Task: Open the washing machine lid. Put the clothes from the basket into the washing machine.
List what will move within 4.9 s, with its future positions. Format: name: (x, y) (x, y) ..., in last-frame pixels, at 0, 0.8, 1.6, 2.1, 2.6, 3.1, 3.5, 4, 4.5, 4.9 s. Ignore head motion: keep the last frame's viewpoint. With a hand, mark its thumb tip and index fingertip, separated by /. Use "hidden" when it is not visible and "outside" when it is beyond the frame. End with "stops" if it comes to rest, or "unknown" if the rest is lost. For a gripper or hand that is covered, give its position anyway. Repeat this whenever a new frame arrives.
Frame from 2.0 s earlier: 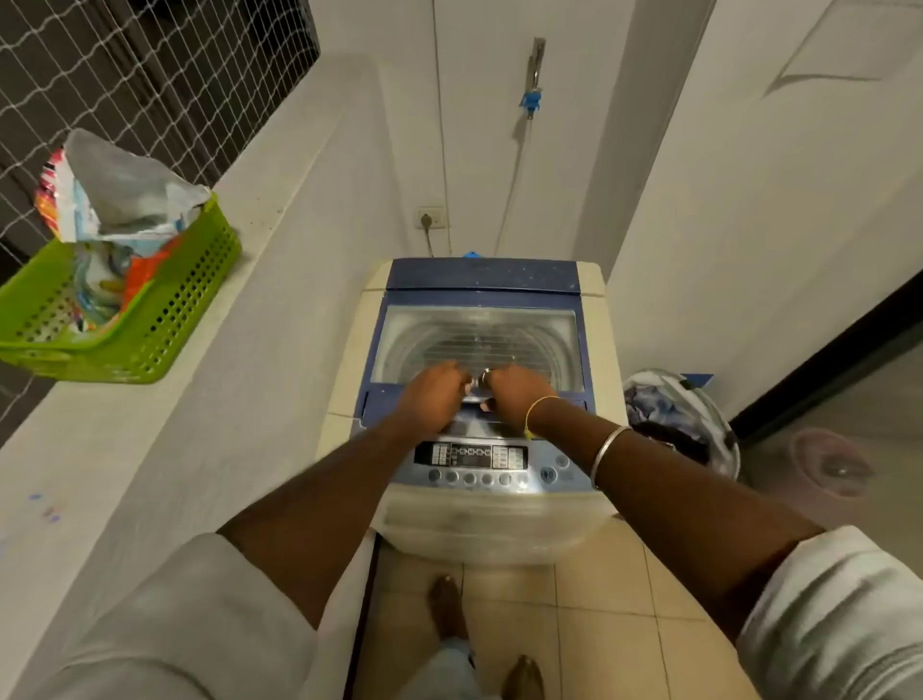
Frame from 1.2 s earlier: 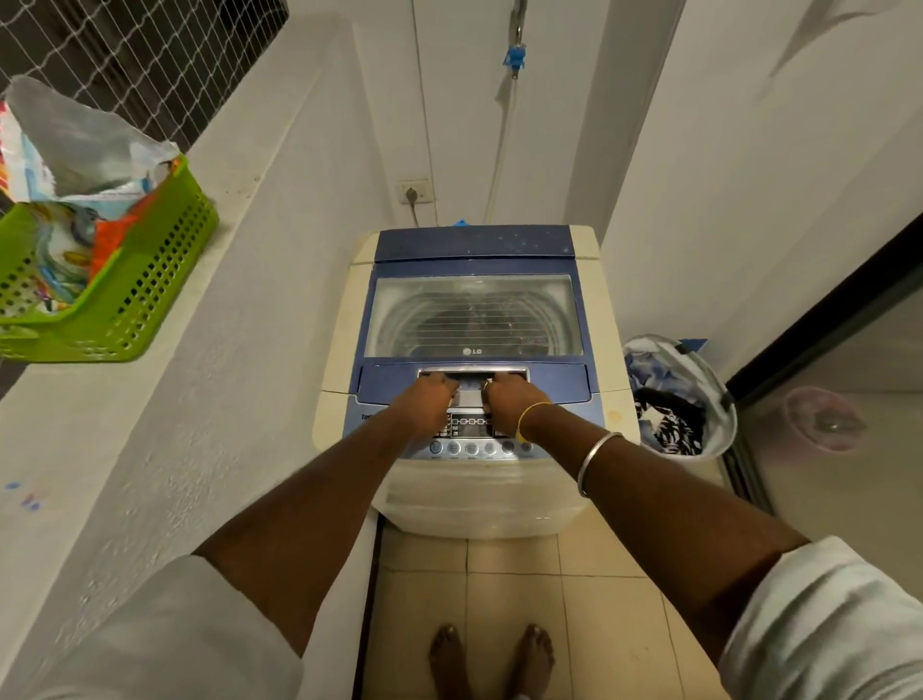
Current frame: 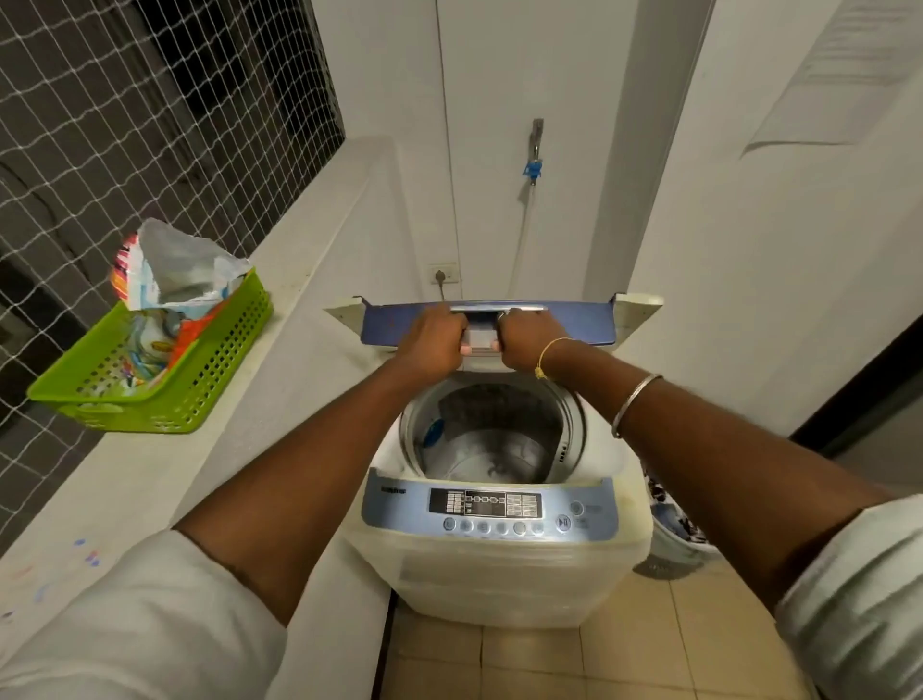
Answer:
blue and cream washing machine lid: (487, 318) (494, 291) (492, 289) (492, 290) (487, 292) (487, 292) (487, 292) (487, 292) (487, 292) hidden
black and white leaf-print garment: (678, 517) (678, 517) (678, 517) (678, 517) (678, 517) (678, 517) (678, 517) (678, 517) (678, 517) (680, 498)
left hand: (456, 348)/(461, 338) (452, 318)/(469, 277) (450, 320)/(469, 273) (456, 327)/(466, 279) (489, 325)/(479, 289) (585, 370)/(571, 336) (678, 391)/(669, 363) (722, 411)/(719, 401) (709, 436)/(708, 433) (670, 479)/(668, 479)
right hand: (500, 344)/(503, 335) (516, 301)/(505, 281) (515, 310)/(497, 274) (522, 317)/(507, 279) (515, 330)/(529, 287) (604, 375)/(622, 338) (698, 388)/(713, 360) (764, 422)/(759, 414) (742, 460)/(741, 456) (697, 507)/(705, 497)

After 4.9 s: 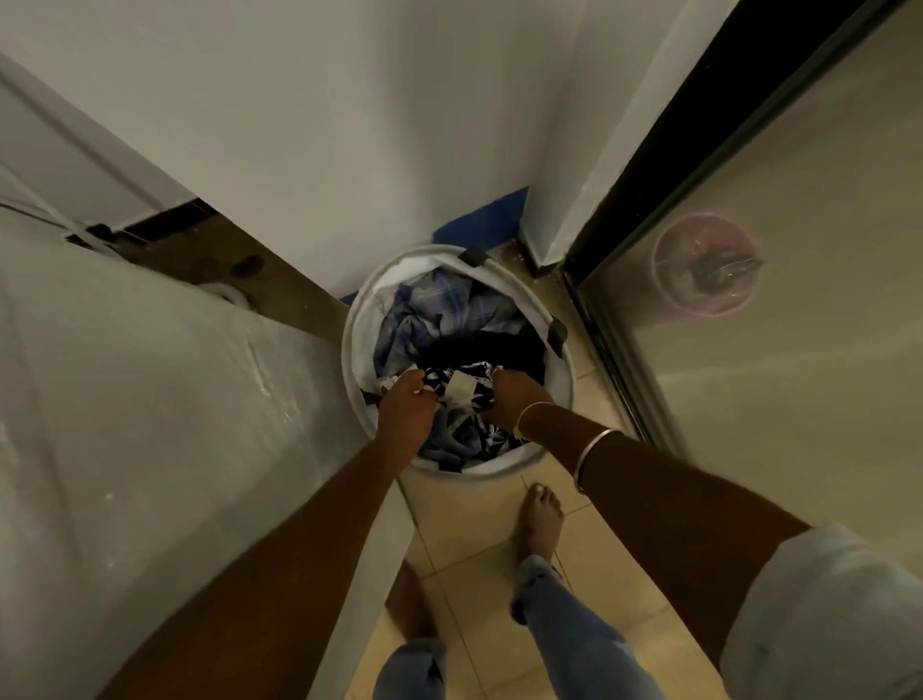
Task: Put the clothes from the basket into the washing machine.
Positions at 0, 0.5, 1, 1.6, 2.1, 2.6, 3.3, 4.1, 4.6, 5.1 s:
black and white leaf-print garment: (459, 395) (452, 394) (449, 359) (387, 312) (346, 315) (360, 308) (357, 353) (296, 271) outside outside
black garment: (487, 351) (487, 351) (487, 351) (487, 351) (487, 351) (487, 351) (479, 363) (374, 237) hidden hidden
left hand: (424, 399)/(427, 388) (446, 404)/(438, 388) (399, 302)/(434, 311) (356, 265)/(349, 250) (315, 270)/(296, 250) (388, 307)/(381, 296) (380, 364)/(343, 329) (248, 294)/(188, 225) unknown
right hand: (479, 416)/(493, 379) (476, 383)/(482, 377) (444, 274)/(423, 275) (495, 275)/(486, 294) (433, 402)/(438, 404) (413, 292)/(384, 296) (485, 369)/(499, 369) (455, 163)/(382, 139) unknown

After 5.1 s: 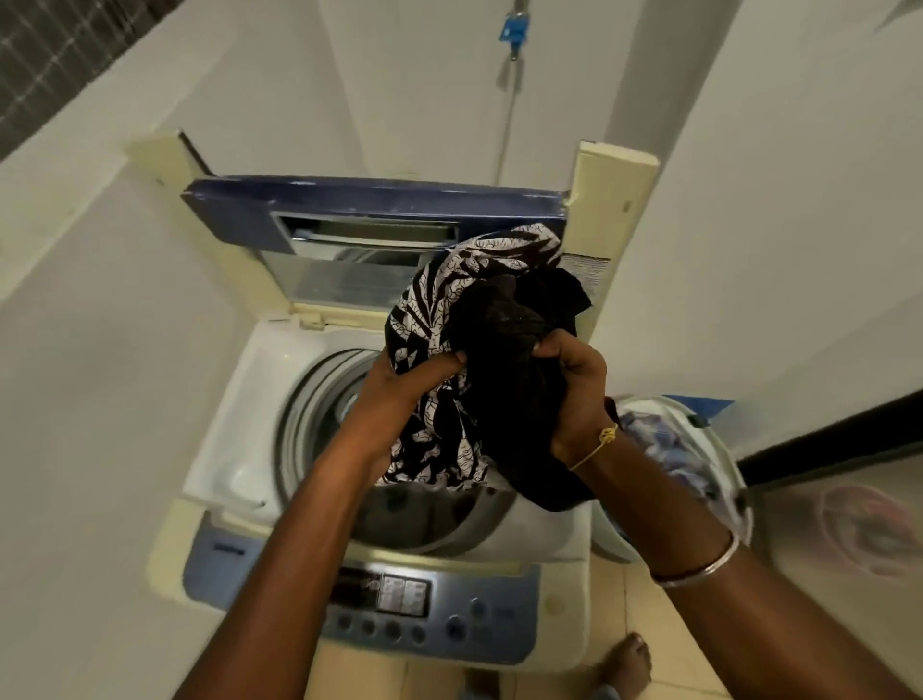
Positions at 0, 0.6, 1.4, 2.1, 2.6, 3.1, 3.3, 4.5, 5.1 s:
black and white leaf-print garment: (433, 354) (364, 396) (397, 466) (397, 466) (397, 466) (397, 466) (397, 466) (397, 466) hidden
black garment: (519, 378) (380, 382) (478, 399) hidden hidden hidden hidden hidden hidden
blue plaid shirt: (666, 450) (666, 450) (666, 450) (666, 450) (628, 477) (628, 476) (655, 463) (403, 334) (410, 453)
left hand: (462, 361)/(455, 332) (353, 388)/(342, 377) (557, 351)/(561, 352) (677, 435)/(684, 429) (634, 473)/(614, 431) (631, 443)/(634, 454) (652, 422)/(662, 431) (304, 348)/(333, 327) (396, 397)/(393, 386)
right hand: (531, 351)/(486, 331) (392, 366)/(375, 365) (572, 352)/(567, 358) (717, 441)/(714, 440) (642, 463)/(659, 430) (671, 452)/(671, 442) (716, 431)/(709, 427) (405, 323)/(399, 333) (449, 365)/(443, 380)

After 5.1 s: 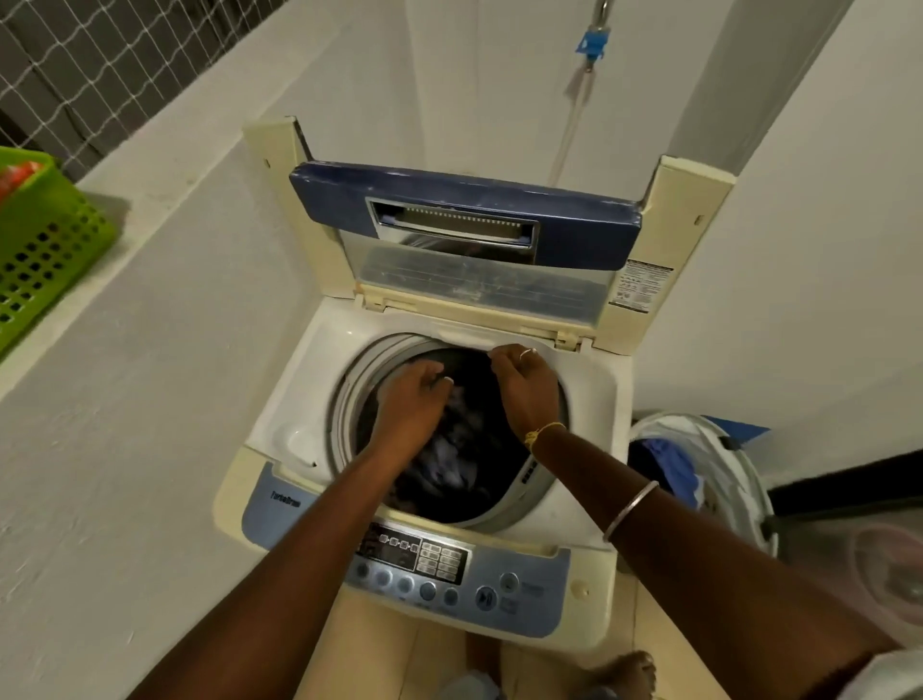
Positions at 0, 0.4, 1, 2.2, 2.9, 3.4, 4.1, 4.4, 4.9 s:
bunch of black and blue clothes: (666, 469) (666, 469) (666, 469) (635, 468) (683, 467) (769, 435) (651, 363) (527, 356) (413, 367)
left hand: (450, 378)/(446, 368) (588, 376)/(587, 370) (749, 442)/(746, 438) (635, 476)/(617, 461) (665, 452)/(662, 446) (743, 402)/(745, 387) (599, 330)/(611, 316) (446, 323)/(453, 303) (334, 321)/(333, 301)
right hand: (502, 353)/(495, 368) (606, 369)/(605, 368) (768, 443)/(767, 446) (662, 462)/(666, 456) (735, 459)/(738, 454) (864, 406)/(867, 402) (773, 315)/(770, 318) (606, 291)/(611, 290) (445, 297)/(452, 304)

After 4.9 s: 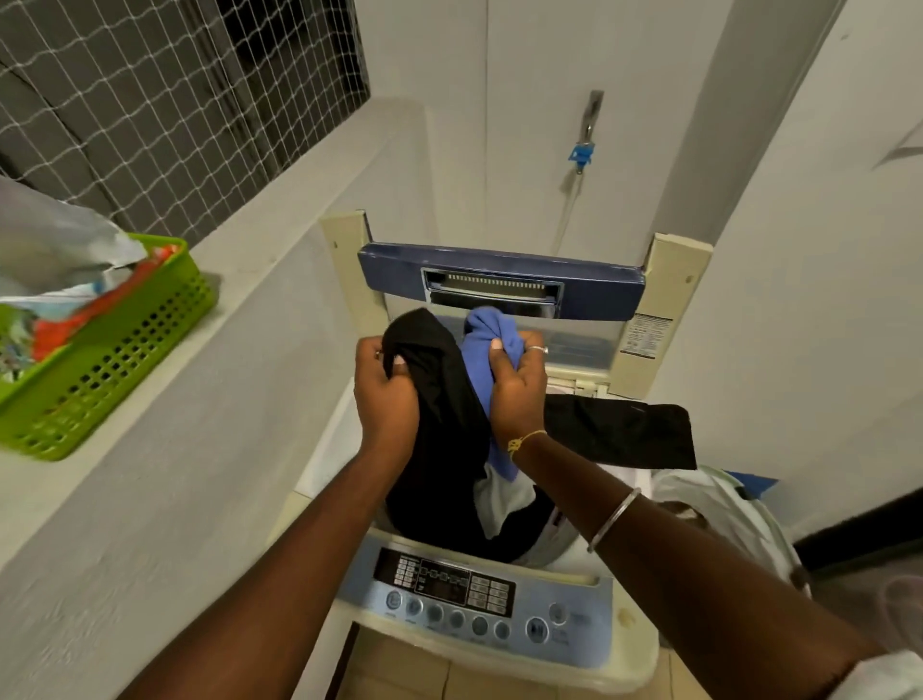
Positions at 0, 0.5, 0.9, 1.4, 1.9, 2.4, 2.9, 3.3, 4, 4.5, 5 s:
bunch of black and blue clothes: (454, 411) (470, 484) stops
olive green clothes with white lettering: (689, 595) (689, 595) (689, 595) (689, 595) (689, 595) (689, 595) (663, 596) (673, 580) (763, 513) (810, 420) (589, 402)
left hand: (400, 365)/(400, 349) (430, 409)/(436, 422) (469, 422)/(473, 412) (636, 424)/(641, 418) (745, 473)/(748, 473) (702, 544)/(694, 535) (667, 561)/(654, 545) (643, 542)/(647, 554) (788, 480)/(771, 439) (809, 424)/(832, 410) (577, 371)/(571, 324)
right hand: (493, 343)/(498, 349) (497, 403)/(502, 409) (520, 402)/(522, 408) (670, 424)/(671, 422) (792, 478)/(786, 475) (732, 535)/(730, 533) (682, 594)/(689, 578) (702, 565)/(699, 558) (806, 462)/(811, 459) (877, 362)/(900, 352) (599, 301)/(616, 287)

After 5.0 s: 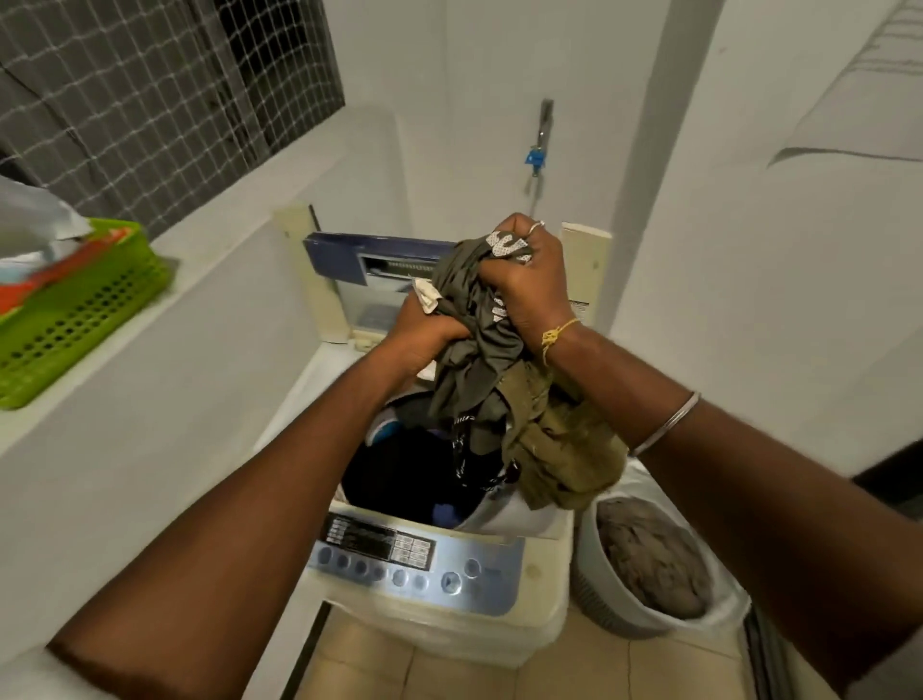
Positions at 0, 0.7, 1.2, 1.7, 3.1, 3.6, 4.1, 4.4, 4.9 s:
olive green clothes with white lettering: (505, 375) (450, 438) (430, 487) stops
beige garment: (652, 556) (652, 556) (652, 556) (652, 556) (643, 544) (638, 543) (675, 500) (703, 477) (737, 470)
left hand: (474, 337)/(474, 298) (382, 426)/(385, 395) (402, 423)/(405, 411) (502, 401)/(506, 403) (646, 558)/(628, 521) unknown
right hand: (482, 272)/(492, 259) (418, 404)/(421, 394) (440, 402)/(448, 400) (520, 402)/(521, 403) (648, 550)/(664, 544) (649, 545)/(654, 543) (686, 492)/(690, 484) (717, 469)/(720, 462) (750, 451)/(764, 429)

